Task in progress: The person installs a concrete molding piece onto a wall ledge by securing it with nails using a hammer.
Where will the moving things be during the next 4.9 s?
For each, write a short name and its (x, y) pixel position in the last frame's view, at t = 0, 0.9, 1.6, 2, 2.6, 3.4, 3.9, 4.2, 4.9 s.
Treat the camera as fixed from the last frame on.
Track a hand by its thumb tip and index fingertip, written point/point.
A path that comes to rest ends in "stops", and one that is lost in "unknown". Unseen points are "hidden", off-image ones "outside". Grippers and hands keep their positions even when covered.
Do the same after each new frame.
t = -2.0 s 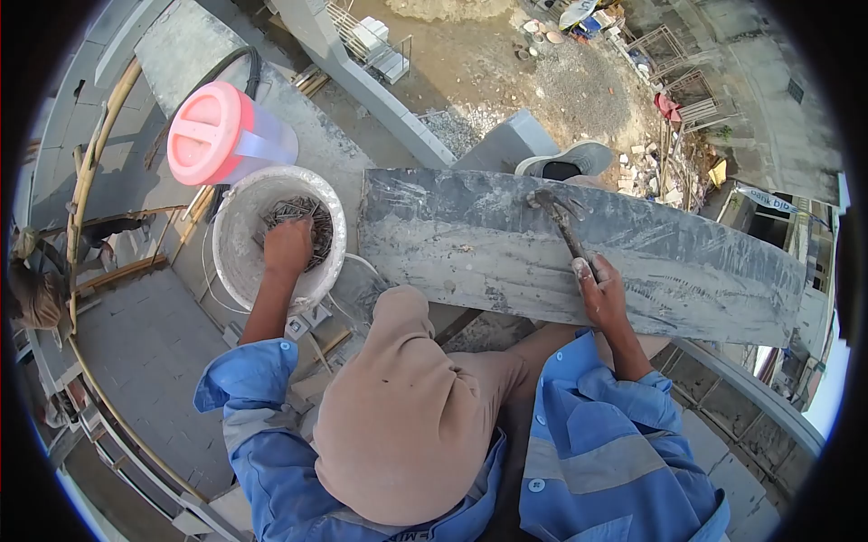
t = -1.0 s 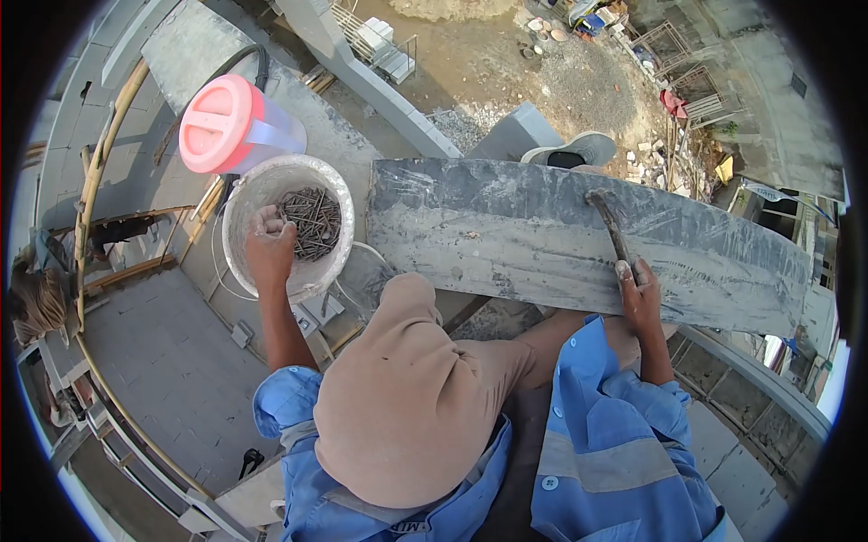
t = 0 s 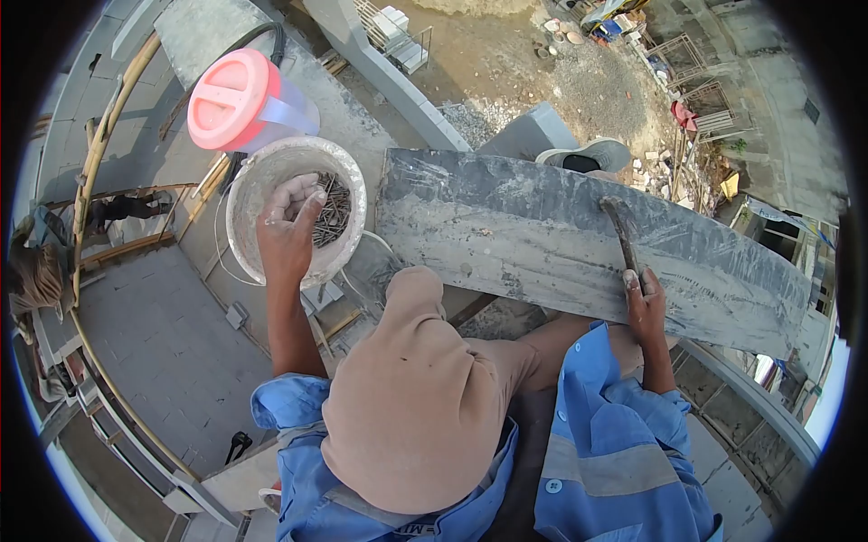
small metal nail: (319, 188) (507, 198) (511, 197) (511, 197) (512, 198) (523, 190) (562, 193) stops
left hand: (321, 199)/(310, 180) (498, 212)/(508, 203) (498, 212)/(509, 200) (500, 211)/(509, 201) (504, 209)/(509, 202) (514, 201)/(519, 195) (555, 196)/(559, 188) stops

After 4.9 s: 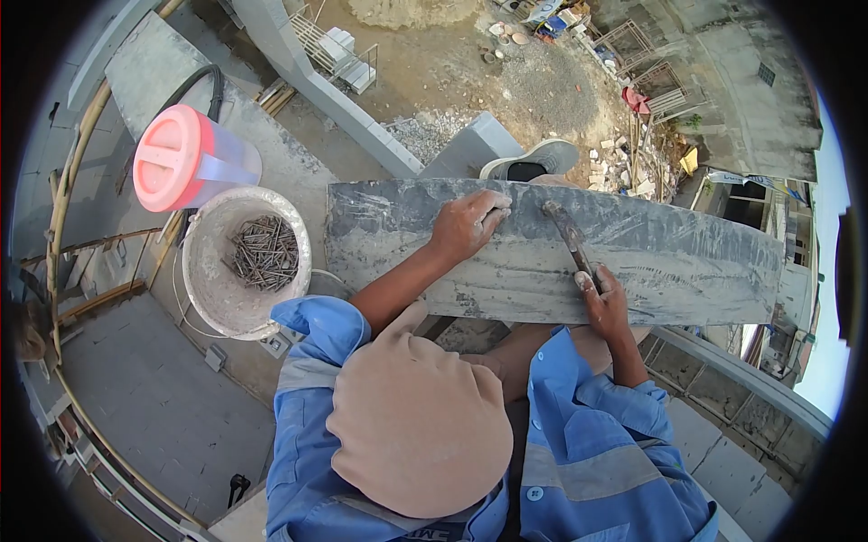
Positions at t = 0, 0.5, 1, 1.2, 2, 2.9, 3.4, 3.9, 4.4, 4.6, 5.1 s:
small metal nail: (507, 209) (529, 207) (531, 208) (532, 209) (536, 207) (536, 205) (461, 205) (459, 207) (477, 206) (505, 209) (541, 210)
left hand: (501, 215)/(503, 206) (522, 215)/(525, 204) (525, 214)/(526, 204) (526, 215)/(528, 204) (533, 213)/(532, 202) (530, 210)/(530, 202) (456, 209)/(457, 200) (456, 213)/(457, 201) (476, 211)/(474, 202) (502, 213)/(503, 205) (538, 217)/(537, 206)

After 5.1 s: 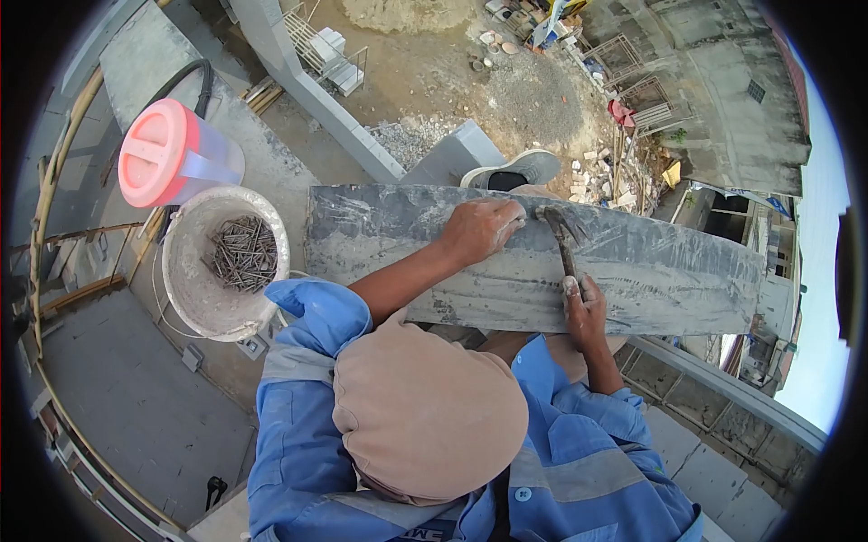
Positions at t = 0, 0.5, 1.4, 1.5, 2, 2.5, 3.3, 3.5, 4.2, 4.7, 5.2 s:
claw hammer: (563, 243) (563, 243) (562, 242) (563, 242) (561, 242) (561, 242) (590, 260) (564, 261) (577, 253) (618, 259) (617, 269)
right hand: (569, 283)/(569, 290) (568, 281)/(567, 293) (568, 281)/(567, 291) (567, 281)/(566, 290) (569, 281)/(569, 290) (566, 280)/(569, 292) (596, 311)/(599, 296) (573, 310)/(579, 292) (581, 303)/(581, 294) (602, 315)/(600, 294) (610, 319)/(609, 293)

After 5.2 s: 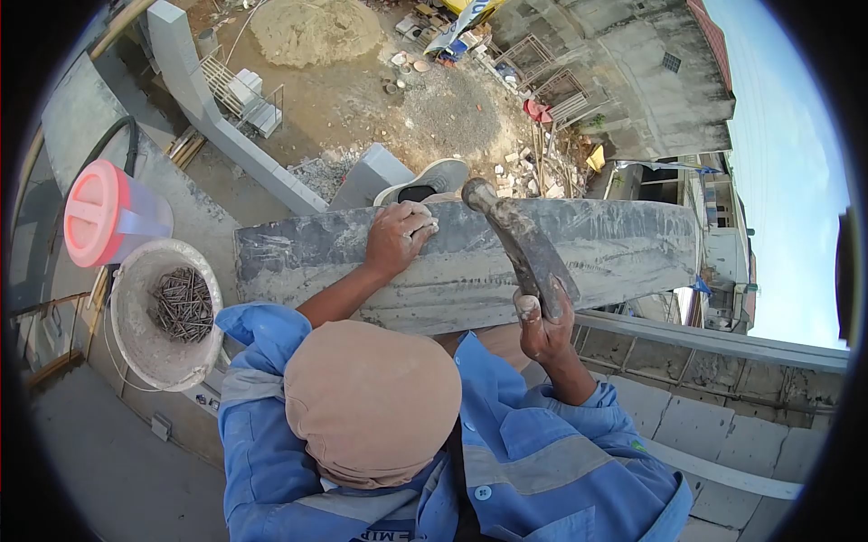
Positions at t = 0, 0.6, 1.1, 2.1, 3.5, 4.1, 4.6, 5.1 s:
claw hammer: (522, 249) (477, 260) (470, 270) (469, 266) (490, 254) (490, 256) (491, 256) (496, 238)
small metal nail: (434, 225) (435, 228) (426, 227) (426, 227) (431, 207) (438, 217) stops
left hand: (432, 232)/(429, 225) (430, 231)/(432, 222) (419, 234)/(425, 221) (420, 233)/(425, 219) (428, 208)/(431, 206) (434, 220)/(439, 215) (432, 226)/(439, 216) (431, 230)/(434, 219)
right hand: (526, 297)/(520, 274) (493, 294)/(503, 281) (480, 292)/(489, 285) (481, 294)/(493, 280) (504, 294)/(515, 280) (504, 295)/(514, 280) (505, 291)/(515, 276) (507, 289)/(509, 267)

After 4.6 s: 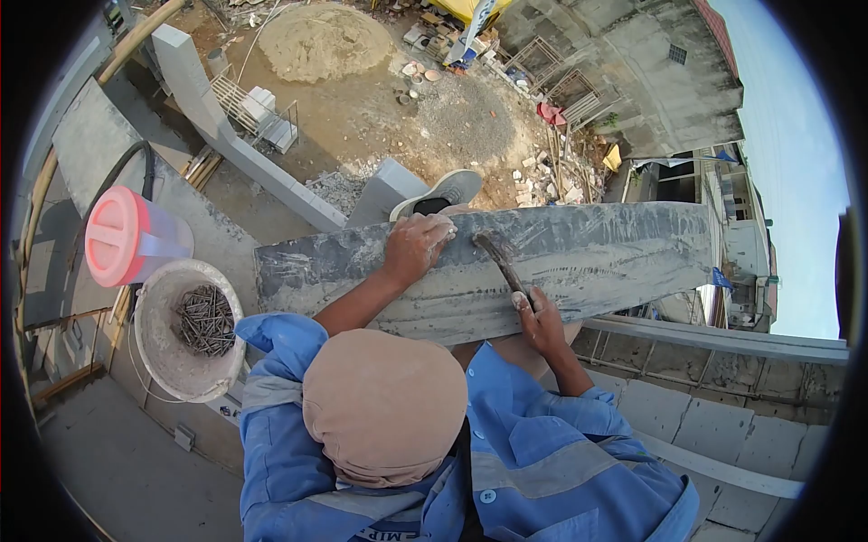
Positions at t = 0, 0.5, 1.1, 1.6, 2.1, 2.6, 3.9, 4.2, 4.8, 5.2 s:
claw hammer: (505, 266) (506, 249) (487, 251) (517, 247) (485, 250) (489, 250) (515, 291) (510, 289) (505, 269) (546, 256)
left hand: (445, 238)/(451, 229) (444, 242)/(446, 232) (447, 241)/(448, 231) (453, 255)/(438, 208) (449, 259)/(419, 204) (448, 270)/(422, 214) (449, 241)/(452, 223) (447, 241)/(445, 219) (427, 222)/(413, 223) (430, 220)/(413, 223)
right hand: (520, 300)/(530, 284) (518, 298)/(520, 277) (508, 286)/(514, 282) (538, 292)/(537, 283) (502, 276)/(513, 267) (505, 286)/(515, 280) (525, 318)/(537, 313) (525, 316)/(535, 306) (523, 302)/(521, 287) (541, 309)/(541, 289)

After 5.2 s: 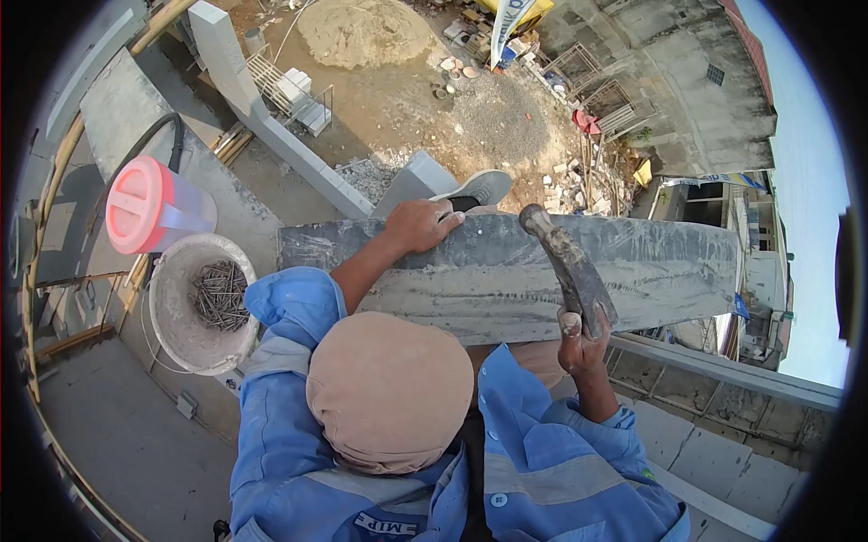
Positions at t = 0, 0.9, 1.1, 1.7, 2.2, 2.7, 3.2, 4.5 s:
claw hammer: (572, 267) (536, 286) (535, 287) (529, 288) (538, 280) (536, 280) (535, 280) (284, 299)
small metal nail: hidden hidden hidden hidden hidden hidden (200, 310) (274, 319)
left hand: (459, 218)/(442, 218) (474, 227)/(471, 217) (432, 215)/(426, 197) (257, 321)/(252, 313) (195, 307)/(193, 296) (195, 307)/(189, 306) (195, 305)/(197, 302) (276, 339)/(273, 312)
right hand: (561, 320)/(564, 300) (544, 327)/(558, 313) (545, 328)/(558, 313) (543, 327)/(549, 314) (547, 321)/(560, 307) (545, 320)/(555, 310) (544, 321)/(553, 312) (318, 314)/(307, 283)

